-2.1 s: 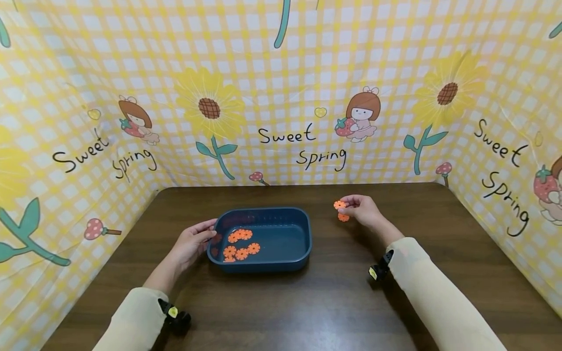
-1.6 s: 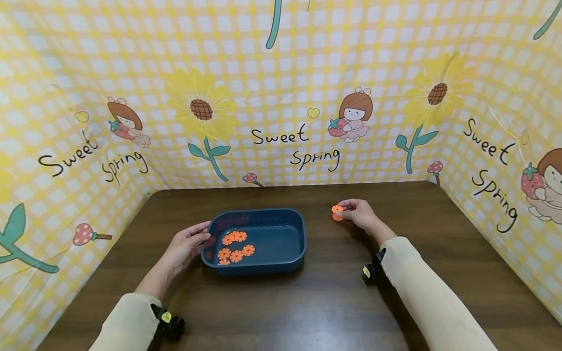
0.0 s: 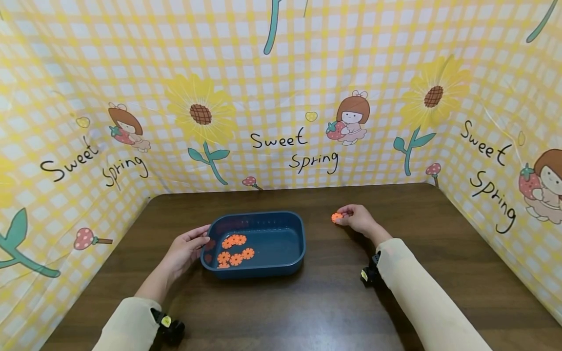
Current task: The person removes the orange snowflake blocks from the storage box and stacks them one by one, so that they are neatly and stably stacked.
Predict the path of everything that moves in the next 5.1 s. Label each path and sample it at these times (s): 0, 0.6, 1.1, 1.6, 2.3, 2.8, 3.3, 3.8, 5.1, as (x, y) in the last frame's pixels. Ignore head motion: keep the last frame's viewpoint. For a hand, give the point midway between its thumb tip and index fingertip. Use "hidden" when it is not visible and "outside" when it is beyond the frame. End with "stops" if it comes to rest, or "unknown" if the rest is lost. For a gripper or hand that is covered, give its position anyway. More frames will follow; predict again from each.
right hand: (327, 217) (327, 218) (327, 218) (327, 213) (309, 207) (283, 209) (254, 222) (236, 233) (237, 253)

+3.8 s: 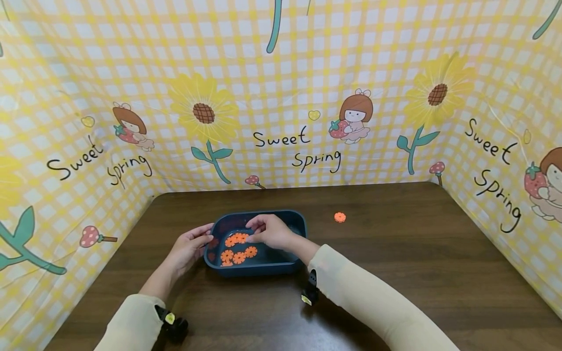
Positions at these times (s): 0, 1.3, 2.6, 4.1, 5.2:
orange snowflake block: (251, 252) (251, 252) (251, 252) (257, 237) (302, 206)
right hand: (239, 232) (240, 251) (242, 253) (244, 236) (289, 206)

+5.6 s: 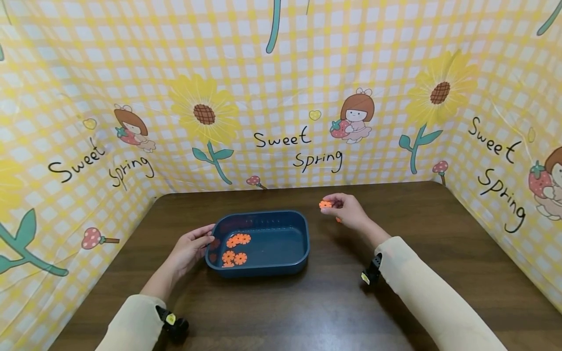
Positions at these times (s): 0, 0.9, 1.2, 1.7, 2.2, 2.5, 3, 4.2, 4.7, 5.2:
orange snowflake block: (325, 205) (341, 211) (341, 213) stops
right hand: (312, 205) (329, 211) (330, 212) (328, 214) (328, 215) (328, 215) (329, 215) (321, 205) (291, 206) (256, 222)

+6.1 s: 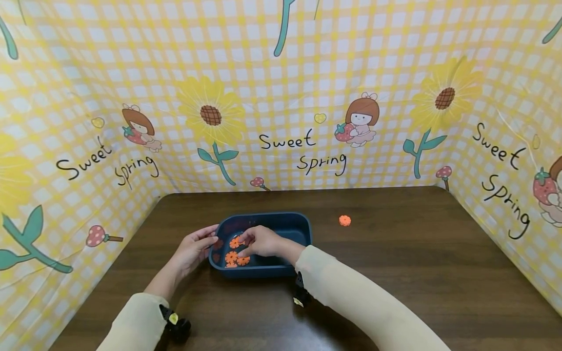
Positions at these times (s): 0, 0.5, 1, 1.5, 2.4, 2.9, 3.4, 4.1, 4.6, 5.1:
orange snowflake block: (243, 260) (243, 260) (243, 260) (244, 259) (244, 260) (245, 258) (247, 256) (254, 246) (263, 235) (279, 219)
right hand: (231, 247) (232, 255) (234, 258) (235, 258) (237, 259) (237, 258) (237, 255) (243, 242) (253, 232) (269, 218)

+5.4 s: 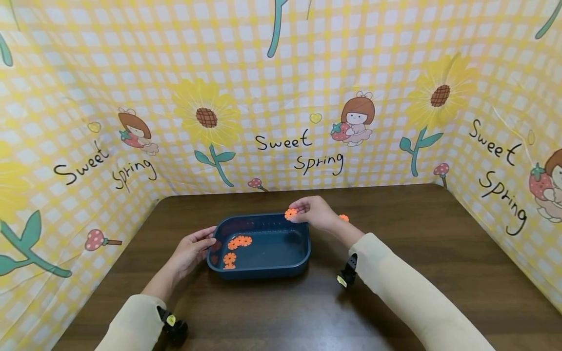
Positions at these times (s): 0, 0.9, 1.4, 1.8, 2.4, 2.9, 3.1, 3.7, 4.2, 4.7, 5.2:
orange snowflake block: (291, 214) (329, 204) (341, 209) (343, 213) (343, 217) stops
right hand: (281, 213) (319, 204) (331, 208) (333, 212) (333, 216) (333, 217) (333, 217) (332, 218) (333, 218) (333, 218) (334, 213)

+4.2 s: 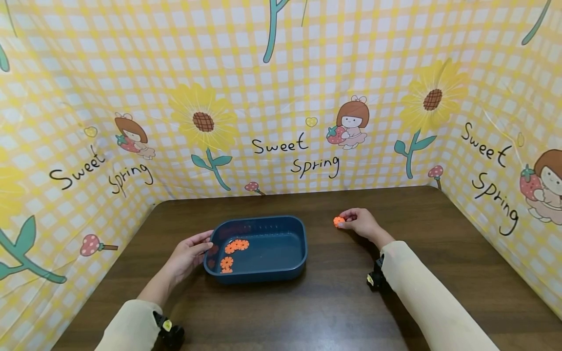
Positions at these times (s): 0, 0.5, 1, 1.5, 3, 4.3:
right hand: (329, 221) (329, 221) (330, 215) (317, 207) (224, 241) (216, 261)

